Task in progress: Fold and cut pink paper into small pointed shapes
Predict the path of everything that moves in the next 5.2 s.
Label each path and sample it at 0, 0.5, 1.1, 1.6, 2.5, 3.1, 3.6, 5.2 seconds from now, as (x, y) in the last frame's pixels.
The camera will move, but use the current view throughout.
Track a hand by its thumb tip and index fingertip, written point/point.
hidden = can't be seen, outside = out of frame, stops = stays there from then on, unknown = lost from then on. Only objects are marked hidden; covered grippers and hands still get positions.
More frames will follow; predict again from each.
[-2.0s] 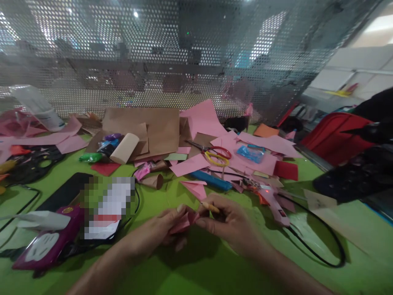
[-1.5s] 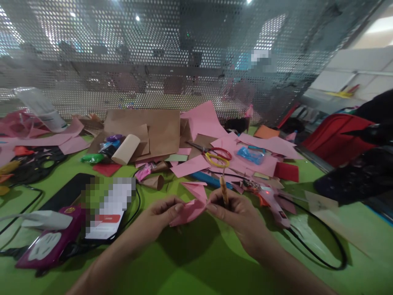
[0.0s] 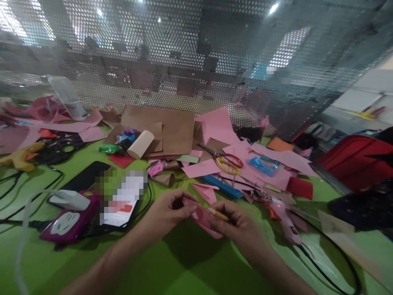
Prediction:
small pink paper triangle: (204, 220) (205, 205) (203, 202) (201, 210) (195, 236) (190, 248) (190, 251) (195, 234)
yellow-orange pen: (219, 216) (226, 207) (223, 208) (212, 231) (201, 229) (187, 239) (185, 242) (207, 244)
left hand: (200, 206)/(199, 204) (207, 210)/(210, 210) (197, 213)/(205, 204) (192, 213)/(195, 197) (188, 244)/(189, 247) (176, 261)/(187, 247) (177, 262)/(187, 247) (185, 248)/(189, 255)
right hand: (206, 216)/(209, 219) (213, 207)/(214, 210) (212, 211)/(216, 223) (210, 223)/(202, 212) (199, 240)/(200, 222) (196, 240)/(192, 239) (193, 246)/(184, 239) (202, 244)/(192, 243)

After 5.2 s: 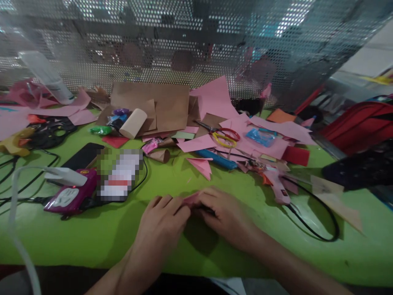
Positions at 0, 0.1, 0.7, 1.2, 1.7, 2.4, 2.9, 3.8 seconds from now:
yellow-orange pen: (203, 208) (204, 209) hidden hidden (205, 206) (204, 204) (203, 203) (193, 208)
left hand: (182, 212)/(186, 217) (181, 212)/(186, 217) (175, 211)/(185, 211) (184, 215)/(190, 214) (182, 212)/(194, 207) (180, 205)/(188, 206) (180, 205)/(186, 209) (170, 209)/(182, 201)
right hand: (198, 208)/(189, 208) (200, 207)/(189, 205) (197, 208)/(188, 206) (198, 207)/(187, 206) (204, 197)/(199, 197) (206, 195)/(201, 195) (203, 197)/(199, 197) (209, 208)/(194, 204)

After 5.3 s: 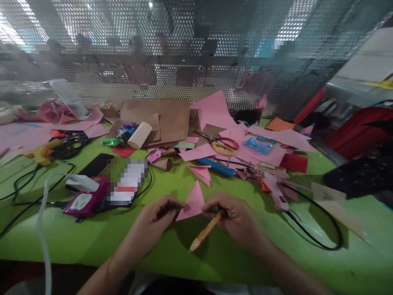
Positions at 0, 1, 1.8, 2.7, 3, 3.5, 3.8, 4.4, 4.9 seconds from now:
small pink paper triangle: (193, 204) (191, 209) (197, 203) (196, 201) (197, 202) (192, 214) (189, 213) (187, 208) (183, 207)
yellow-orange pen: (207, 230) (212, 234) (219, 221) (212, 214) (215, 210) (189, 203) (197, 213) (206, 218) (199, 217)
left hand: (177, 209)/(184, 209) (194, 205)/(195, 201) (194, 202)/(185, 199) (194, 207)/(187, 193) (186, 219)/(204, 209) (182, 220)/(189, 218) (182, 222)/(186, 219) (190, 229)/(198, 226) (190, 224)/(194, 226)
right hand: (207, 210)/(203, 214) (208, 210)/(205, 213) (209, 203)/(207, 208) (202, 212)/(204, 197) (199, 213)/(204, 199) (205, 206)/(200, 205) (197, 215)/(194, 214) (208, 219)/(196, 220) (202, 216)/(195, 218)

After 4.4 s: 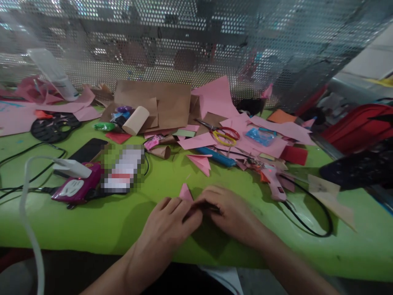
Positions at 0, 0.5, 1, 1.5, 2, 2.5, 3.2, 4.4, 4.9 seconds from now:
yellow-orange pen: (205, 206) (199, 206) (197, 206) (197, 209) (195, 205) (194, 206) hidden (194, 208) hidden
left hand: (189, 217)/(197, 214) (189, 212)/(193, 214) (184, 211)/(190, 213) (182, 206)/(187, 210) (180, 205)/(187, 208) (174, 207)/(187, 205) (178, 207)/(188, 210) (182, 205)/(187, 206) (176, 204)/(186, 205)
right hand: (207, 207)/(195, 208) (201, 205)/(194, 207) (202, 207)/(192, 210) (197, 211)/(196, 211) (198, 202)/(192, 204) (197, 206)/(196, 208) stops

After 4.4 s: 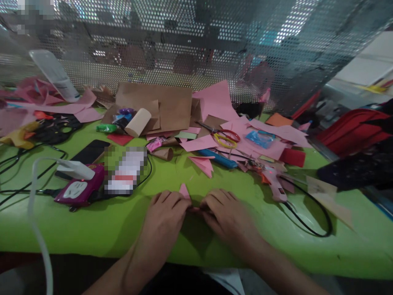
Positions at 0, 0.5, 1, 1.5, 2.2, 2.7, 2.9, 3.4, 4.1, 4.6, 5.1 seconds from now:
small pink paper triangle: (185, 196) (185, 194) (185, 193) (185, 192) (186, 192) (188, 192) (188, 191) (188, 193) (191, 191) (199, 186) (201, 179)
left hand: (187, 207)/(191, 207) (180, 206)/(190, 207) (182, 205)/(190, 204) (180, 200)/(187, 204) (180, 197)/(184, 199) (179, 199)/(184, 197) (180, 198)/(183, 196) (180, 195)/(187, 191) (182, 192)/(191, 185) (188, 191)/(194, 190) (196, 180)/(193, 187)
right hand: (202, 210)/(203, 211) (202, 208)/(198, 211) (201, 206)/(198, 209) (199, 204)/(195, 206) (198, 200)/(197, 207) (198, 201)/(194, 203) (198, 198)/(195, 202) (197, 196)/(194, 196) (198, 193)/(198, 196) (205, 190)/(200, 191) (210, 181)/(205, 177)

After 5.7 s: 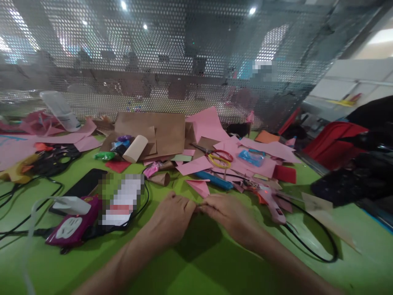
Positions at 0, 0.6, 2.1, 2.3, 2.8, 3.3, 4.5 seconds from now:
small pink paper triangle: (197, 208) (196, 209) (198, 208) (196, 207) (182, 188) (191, 205) (200, 203)
yellow-orange pen: hidden hidden (207, 210) (207, 206) (214, 178) (194, 185) (199, 186)
left hand: (185, 211)/(190, 214) (190, 210)/(186, 219) (190, 209)/(188, 213) (191, 209)/(189, 212) (182, 188)/(182, 202) (192, 197)/(191, 216) (194, 200)/(196, 200)
right hand: (199, 205)/(204, 216) (203, 208)/(198, 201) (203, 211)/(197, 206) (205, 208)/(197, 201) (231, 190)/(221, 191) (206, 198)/(204, 202) (212, 196)/(216, 207)

